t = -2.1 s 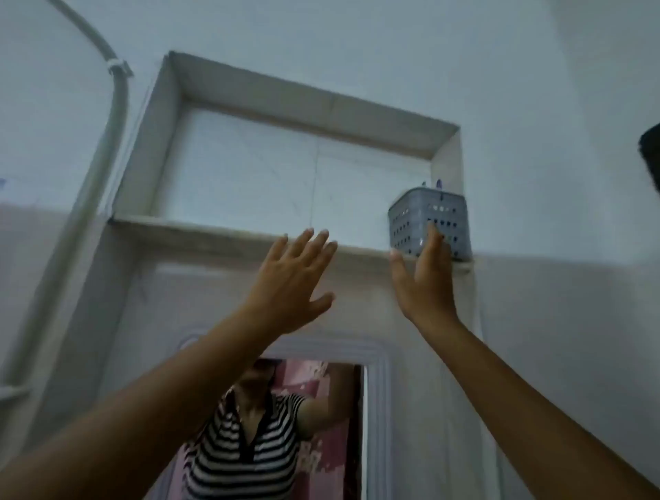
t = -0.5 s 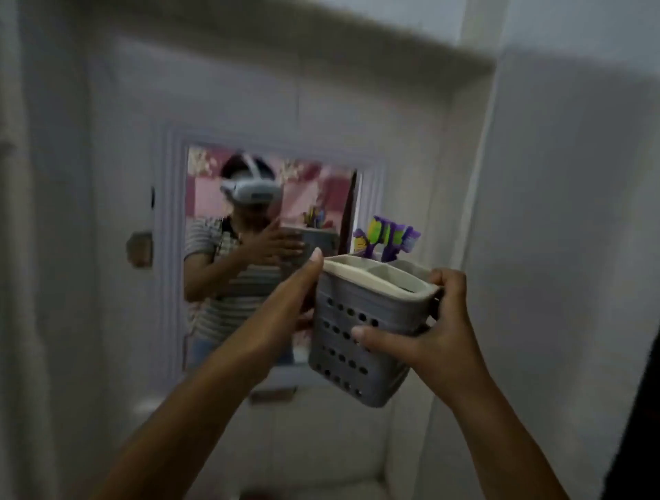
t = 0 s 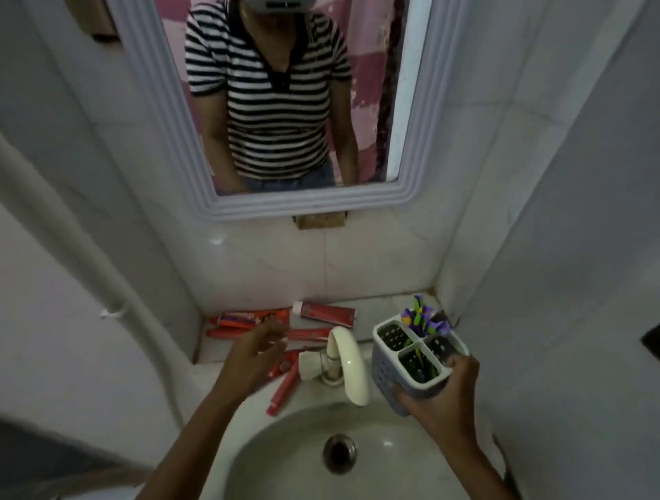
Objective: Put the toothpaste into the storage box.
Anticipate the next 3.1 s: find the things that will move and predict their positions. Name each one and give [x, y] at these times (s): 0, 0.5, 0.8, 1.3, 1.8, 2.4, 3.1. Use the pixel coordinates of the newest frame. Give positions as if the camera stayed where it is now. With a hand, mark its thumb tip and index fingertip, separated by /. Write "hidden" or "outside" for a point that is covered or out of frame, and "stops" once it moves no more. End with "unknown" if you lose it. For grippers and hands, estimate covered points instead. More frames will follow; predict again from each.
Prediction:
gray perforated storage box with toothbrushes: [415, 366] [403, 359] stops
short red toothpaste tube with white cap: [325, 313] [338, 315] [346, 286] [381, 306] [379, 345] stops
slim red toothpaste tube: [304, 334] [304, 334] [304, 334] [304, 334] [304, 334] [336, 293] [387, 340]
left hand: [284, 345]/[290, 334] [316, 317]/[321, 312] [337, 301]/[343, 282] [383, 331]/[392, 308] [345, 312]/[355, 306] [339, 303]/[343, 291] [301, 322]/[304, 314]
right hand: [389, 394]/[438, 360] [374, 397]/[441, 345] stops

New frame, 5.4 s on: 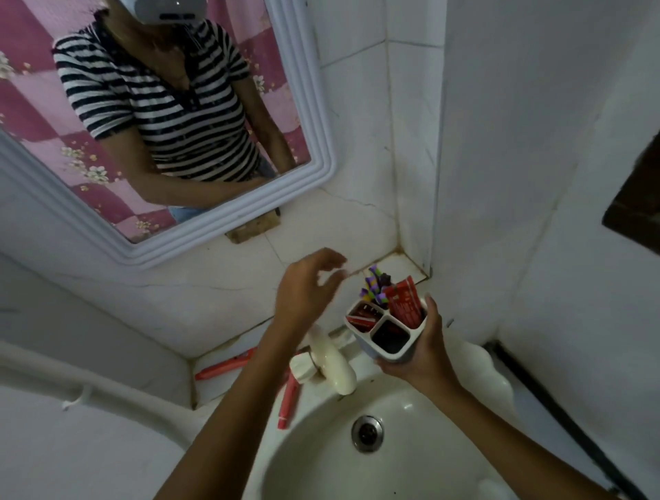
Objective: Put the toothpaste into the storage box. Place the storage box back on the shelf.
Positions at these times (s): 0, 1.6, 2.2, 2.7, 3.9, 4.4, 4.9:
gray perforated storage box with toothbrushes: [386, 328] [386, 329] [387, 330] [387, 328] [385, 330] [397, 329] [369, 237]
large red Colgate toothpaste tube: [403, 302] [405, 300] [403, 302] [403, 301] [403, 304] [404, 301] [391, 138]
small red Colgate toothpaste tube: hidden hidden [272, 369] [342, 296] [390, 341] [391, 341] [377, 206]
small coral-red toothpaste tube: [289, 399] [289, 399] [289, 399] [289, 399] [268, 296] [371, 313] hidden
left hand: [344, 271]/[343, 262] [375, 274]/[380, 270] [271, 379]/[267, 377] [359, 303]/[341, 287] [283, 315]/[272, 301] [390, 327]/[384, 302] [301, 214]/[311, 193]
right hand: [373, 366]/[418, 295] [376, 361]/[417, 291] [375, 369]/[418, 296] [372, 369]/[416, 301] [373, 367]/[417, 298] [367, 370]/[399, 298] [351, 254]/[426, 155]

